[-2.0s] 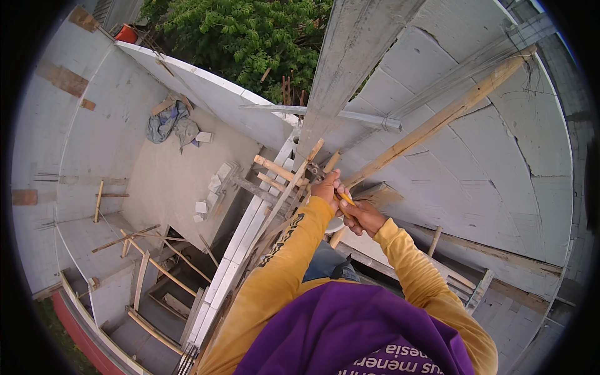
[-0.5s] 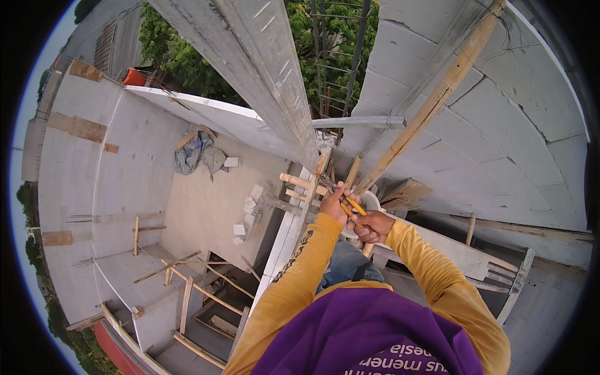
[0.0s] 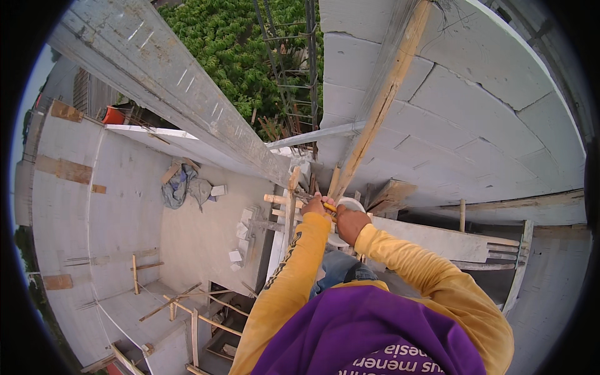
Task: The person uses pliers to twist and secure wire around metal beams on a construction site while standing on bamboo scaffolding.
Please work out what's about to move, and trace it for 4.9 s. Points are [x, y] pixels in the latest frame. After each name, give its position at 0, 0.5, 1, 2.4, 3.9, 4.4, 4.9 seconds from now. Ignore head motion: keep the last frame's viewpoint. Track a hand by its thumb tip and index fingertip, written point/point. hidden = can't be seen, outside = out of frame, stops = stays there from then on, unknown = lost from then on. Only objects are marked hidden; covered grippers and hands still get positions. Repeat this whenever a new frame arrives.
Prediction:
yellow-handled pliers: [322, 203] [326, 211] [324, 214] [380, 259] [424, 264] [383, 229] [325, 195]
left hand: [317, 193]/[320, 195] [316, 195]/[320, 200] [305, 198]/[319, 201] [273, 265]/[286, 263] [264, 265]/[269, 265] [269, 238]/[272, 235] [275, 191]/[278, 192]
right hand: [340, 221]/[344, 214] [331, 226]/[335, 230] [332, 233]/[328, 231] [368, 285]/[370, 259] [417, 263]/[410, 267] [379, 242]/[380, 241] [320, 207]/[328, 203]

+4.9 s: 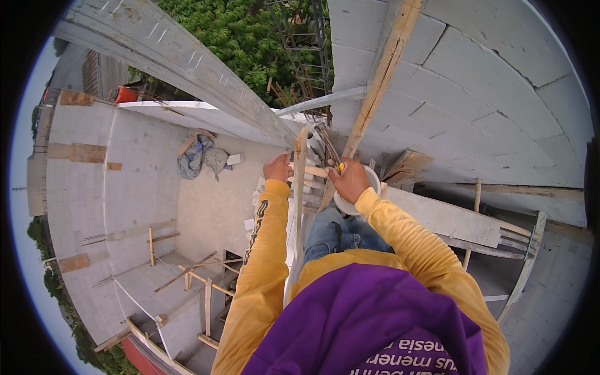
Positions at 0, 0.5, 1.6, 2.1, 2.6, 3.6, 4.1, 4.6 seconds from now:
yellow-handled pliers: [334, 157] [327, 161] [331, 150] [347, 144] [337, 143] [330, 154] [323, 146] [315, 147]
left hand: [284, 154]/[288, 155] [292, 154]/[293, 154] [277, 149]/[278, 155] [285, 151]/[285, 156] [283, 150]/[287, 153] [289, 162]/[289, 166] [286, 166]/[289, 168] [286, 166]/[287, 174]
right hand: [329, 169]/[337, 166] [319, 175]/[327, 175] [325, 159]/[332, 162] [335, 153]/[344, 154] [329, 152]/[339, 152] [323, 163]/[330, 164] [317, 159]/[327, 157] [306, 153]/[308, 162]

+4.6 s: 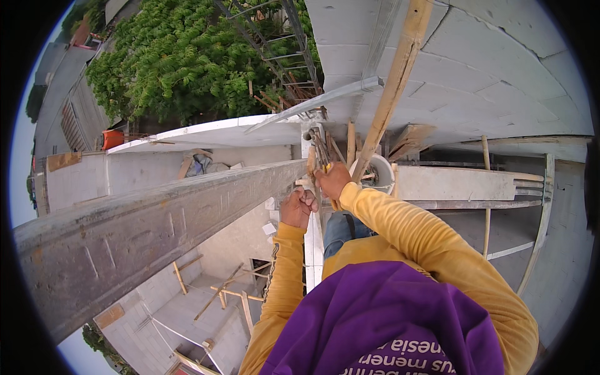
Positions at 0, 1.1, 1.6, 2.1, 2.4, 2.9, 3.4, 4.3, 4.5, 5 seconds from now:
yellow-handled pliers: [324, 161] [325, 162] [334, 160] [325, 153] [324, 154] [326, 152] [325, 151] [330, 155] [328, 153] [326, 149]
thin tie wire: [310, 192] [314, 179] [310, 181] [313, 183] [313, 179] [318, 174] [317, 168] [321, 168] stops
left hand: [300, 189]/[302, 197] [316, 179]/[319, 183] [307, 182]/[315, 188] [305, 183]/[310, 188] [313, 179]/[320, 184] [317, 178]/[325, 174] [317, 168]/[327, 164] [318, 173]/[324, 164] [320, 170]/[325, 164] [321, 166]/[324, 165]
right hand: [317, 171]/[320, 180] [321, 175]/[318, 173] [328, 172]/[328, 170] [327, 163]/[326, 158] [320, 168]/[323, 170] [321, 168]/[323, 169] [321, 164]/[324, 165] [325, 167]/[329, 169] [324, 166]/[328, 168] [324, 166]/[323, 158]

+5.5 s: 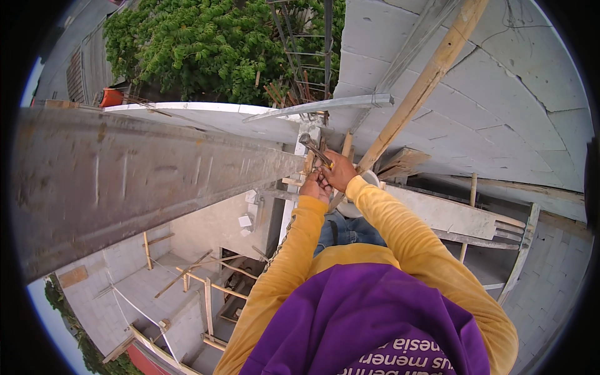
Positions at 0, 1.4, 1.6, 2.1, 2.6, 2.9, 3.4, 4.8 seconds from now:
yellow-handled pliers: [322, 157] [321, 151] [323, 151] [323, 153] [321, 156] [321, 155] [321, 156] [348, 183]
left hand: [315, 169]/[318, 169] [316, 172]/[319, 172] [316, 171]/[317, 171] [315, 168]/[315, 166] [310, 167]/[314, 163] [311, 164]/[318, 163] [299, 179]/[307, 180] [330, 166]/[334, 167]
right hand: [322, 166]/[321, 162] [324, 166]/[325, 160] [321, 164]/[324, 162] [320, 165]/[323, 163] [319, 171]/[317, 168] [323, 169]/[320, 167] [317, 164]/[318, 163] [353, 193]/[345, 188]

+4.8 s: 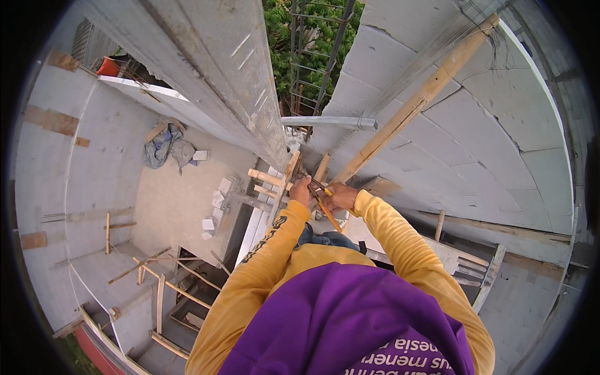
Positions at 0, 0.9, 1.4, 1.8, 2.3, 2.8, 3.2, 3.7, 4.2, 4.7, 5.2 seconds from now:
left hand: [306, 176]/[310, 178] [304, 174]/[308, 174] [314, 173]/[316, 176] [312, 168]/[315, 173] [308, 165]/[315, 173] [314, 167]/[317, 171] [314, 189]/[316, 192] [312, 170]/[319, 175] [318, 173]/[319, 180] [320, 171]/[321, 178] [287, 182]/[276, 179]
right hand: [325, 204]/[318, 200] [318, 201]/[315, 199] [314, 204]/[317, 202] [328, 205]/[337, 197] [330, 207]/[338, 198] [340, 199]/[342, 195] [330, 204]/[336, 203] [327, 218]/[328, 220] [322, 216]/[333, 218] [337, 204]/[340, 198] [328, 204]/[335, 201]

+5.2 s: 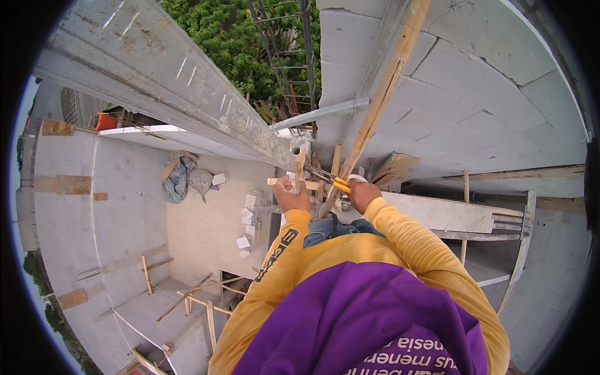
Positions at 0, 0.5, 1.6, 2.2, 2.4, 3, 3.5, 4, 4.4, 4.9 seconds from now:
right hand: [348, 191]/[354, 187] [338, 189]/[345, 204] [344, 183]/[343, 202] [340, 191]/[336, 206] [339, 201]/[343, 199] [342, 192]/[350, 190] [342, 190]/[334, 210] [342, 188]/[337, 205] [342, 204]/[346, 183] [338, 198]/[340, 186]

